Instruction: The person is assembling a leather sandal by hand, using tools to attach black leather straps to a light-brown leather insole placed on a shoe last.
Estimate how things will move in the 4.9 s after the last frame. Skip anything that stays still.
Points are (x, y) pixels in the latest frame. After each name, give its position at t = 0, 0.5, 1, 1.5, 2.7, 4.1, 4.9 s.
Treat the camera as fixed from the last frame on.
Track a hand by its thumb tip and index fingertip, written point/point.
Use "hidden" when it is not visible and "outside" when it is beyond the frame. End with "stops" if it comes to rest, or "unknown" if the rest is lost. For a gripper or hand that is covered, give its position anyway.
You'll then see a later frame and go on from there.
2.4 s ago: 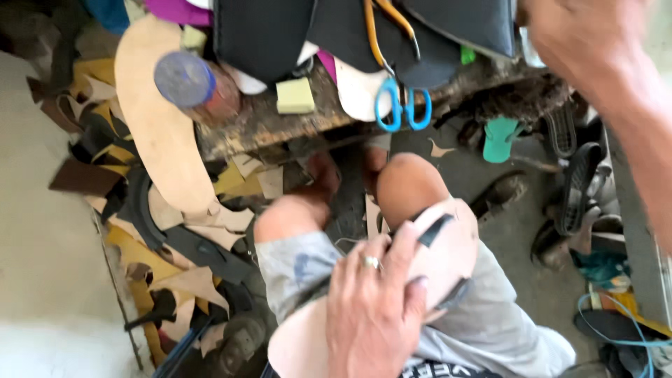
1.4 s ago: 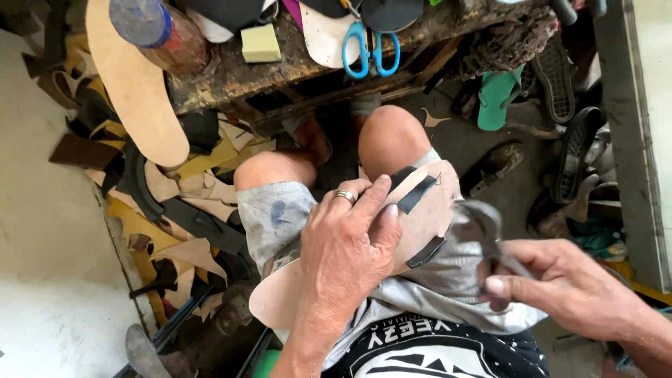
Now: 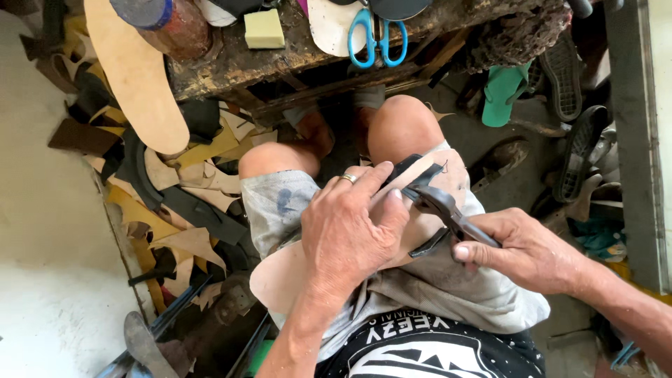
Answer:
black-strap sandal with tan insole on a shoe last: (362, 236) (373, 216) (379, 224) (387, 233) (437, 233) (432, 246) (412, 257)
metal lasting pliers: (457, 223) (467, 207) (460, 234) (498, 234) (490, 218) (486, 209) (576, 195)
left hand: (394, 197)/(389, 165) (392, 183)/(397, 155) (406, 198)/(410, 160) (410, 210)/(414, 166) (443, 152)/(418, 169) (440, 277)/(407, 194) (405, 252)/(418, 216)
right hand: (455, 251)/(473, 271) (482, 236)/(471, 251) (454, 257)/(475, 256) (501, 269)/(485, 284) (492, 245)/(516, 246) (491, 246)/(511, 250) (561, 232)/(541, 233)

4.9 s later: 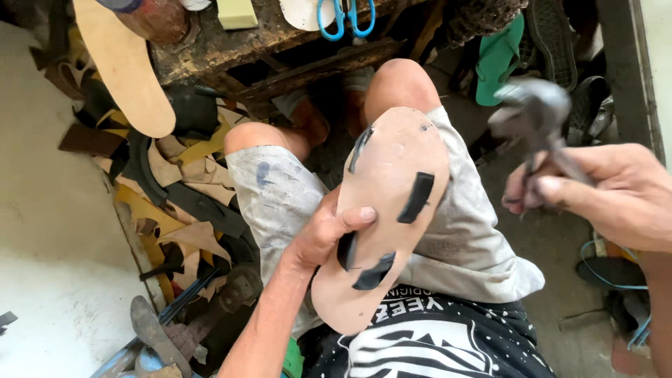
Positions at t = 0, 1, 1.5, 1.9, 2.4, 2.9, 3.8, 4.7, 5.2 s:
black-strap sandal with tan insole on a shoe last: (383, 218) (380, 221) (360, 192) (361, 188) (361, 190) (351, 196) (348, 201) (354, 205) (348, 203)
metal lasting pliers: (546, 147) (518, 98) (508, 99) (494, 104) (493, 107) (491, 110) (477, 96) (481, 103) (479, 98)
right hand: (532, 186)/(515, 189) (480, 159)/(521, 151) (466, 148)/(498, 148) (458, 151)/(485, 151) (460, 151)/(487, 149) (465, 188)/(494, 162) (450, 172)/(483, 147) (453, 169)/(488, 166) (454, 174)/(487, 156)

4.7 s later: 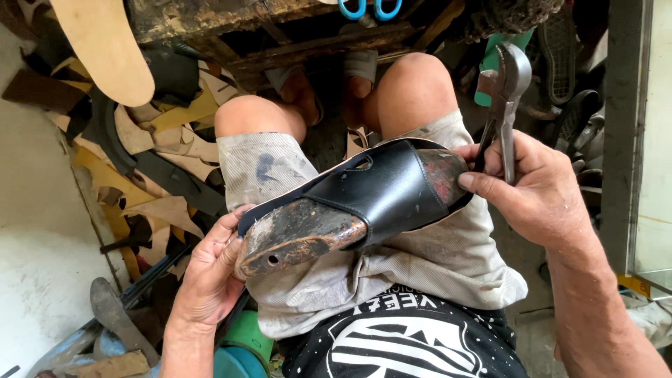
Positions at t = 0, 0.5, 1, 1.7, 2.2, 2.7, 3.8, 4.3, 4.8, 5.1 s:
black-strap sandal with tan insole on a shoe last: (355, 205) (352, 204) (345, 151) (352, 179) (348, 177) (362, 179) (356, 181) (348, 172) (352, 168) (354, 167)
metal lasting pliers: (504, 112) (501, 106) (555, 106) (481, 90) (479, 89) (487, 91) (488, 94) (473, 89) (461, 90) (459, 92)
left hand: (239, 242)/(252, 207) (259, 287)/(252, 192) (246, 209)/(230, 218) (337, 278)/(305, 225) (368, 211)/(359, 159) (255, 53)/(253, 39) unknown
right hand: (463, 178)/(502, 180) (463, 183)/(500, 168) (494, 122)/(512, 142) (441, 147)/(475, 140) (441, 147)/(464, 137) (443, 147)/(465, 134) (446, 149)/(469, 141) (438, 151)/(473, 145) (428, 150)/(463, 143) (425, 151)/(461, 142)

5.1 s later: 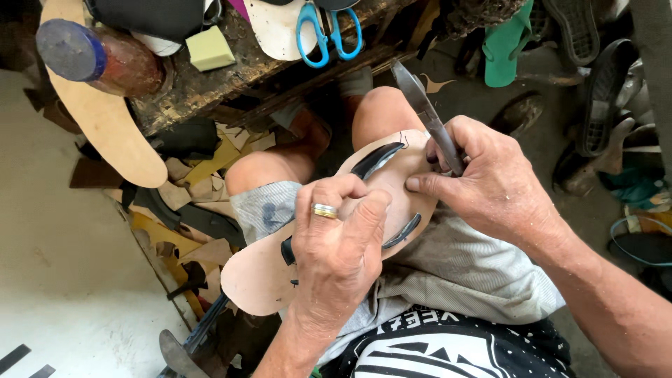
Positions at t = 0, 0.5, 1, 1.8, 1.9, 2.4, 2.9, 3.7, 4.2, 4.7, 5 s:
metal lasting pliers: (430, 121) (431, 120) (429, 121) (428, 119) (428, 119) (430, 120) (429, 120) (446, 129) (466, 222) (525, 241) (533, 235)
left hand: (367, 195)/(386, 195) (364, 195)/(387, 190) (385, 195)/(391, 205) (381, 197)/(383, 191) (381, 197)/(383, 190) (383, 201)/(382, 195) (383, 198)/(383, 194) (393, 206)/(387, 203) stops
right hand: (411, 183)/(444, 169) (411, 183)/(452, 172) (410, 184)/(452, 172) (408, 183)/(450, 172) (408, 184)/(449, 172) (408, 183)/(450, 173) (407, 183)/(451, 173) (426, 185)/(458, 178) (454, 260)/(474, 263) (474, 284)/(493, 283) (471, 279)/(501, 289)

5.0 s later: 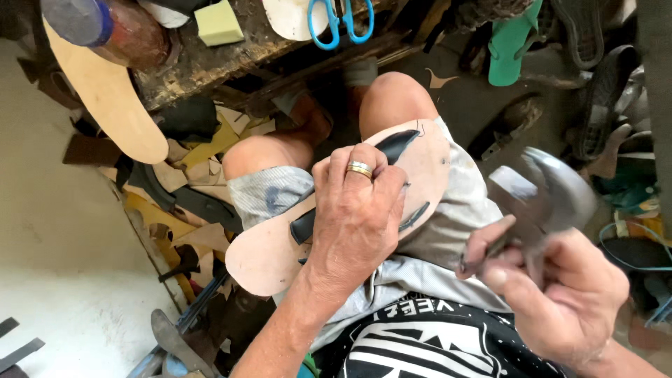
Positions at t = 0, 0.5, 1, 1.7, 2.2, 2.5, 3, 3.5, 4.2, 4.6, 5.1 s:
metal lasting pliers: (538, 226) (645, 250) (632, 223) (484, 183) (463, 150) (473, 145) (451, 153) (450, 140) (452, 124) (447, 123) (433, 125)
left hand: (398, 192)/(394, 190) (389, 205)/(397, 181) (387, 215)/(391, 161) (413, 194)/(412, 189) (413, 192)/(410, 187) (412, 193)/(403, 194) (413, 191)/(406, 186) (418, 194)/(411, 201) (421, 197)/(416, 202) (409, 190)/(410, 184) (367, 189)/(376, 174)
right hand: (475, 267)/(503, 278) (549, 284)/(533, 286) (560, 274)/(583, 282) (458, 225)/(482, 229) (440, 198)/(465, 198) (441, 193)/(463, 193) (441, 191)/(464, 191) (433, 190)/(468, 185) (436, 182)/(460, 172) (435, 182)/(455, 172) (429, 183)/(455, 174)

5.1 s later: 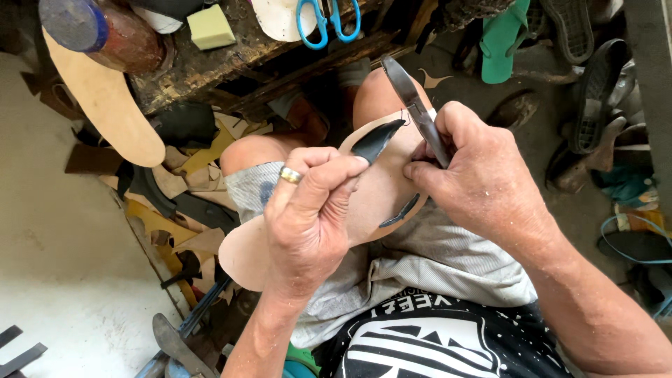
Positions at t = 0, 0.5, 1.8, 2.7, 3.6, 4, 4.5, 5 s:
left hand: (351, 174)/(360, 160) (336, 177)/(340, 169) (349, 188)/(364, 170) (365, 183)/(386, 176) (388, 172)/(386, 171) (375, 174)/(380, 167) (380, 173)/(385, 167) (387, 174)/(388, 172)

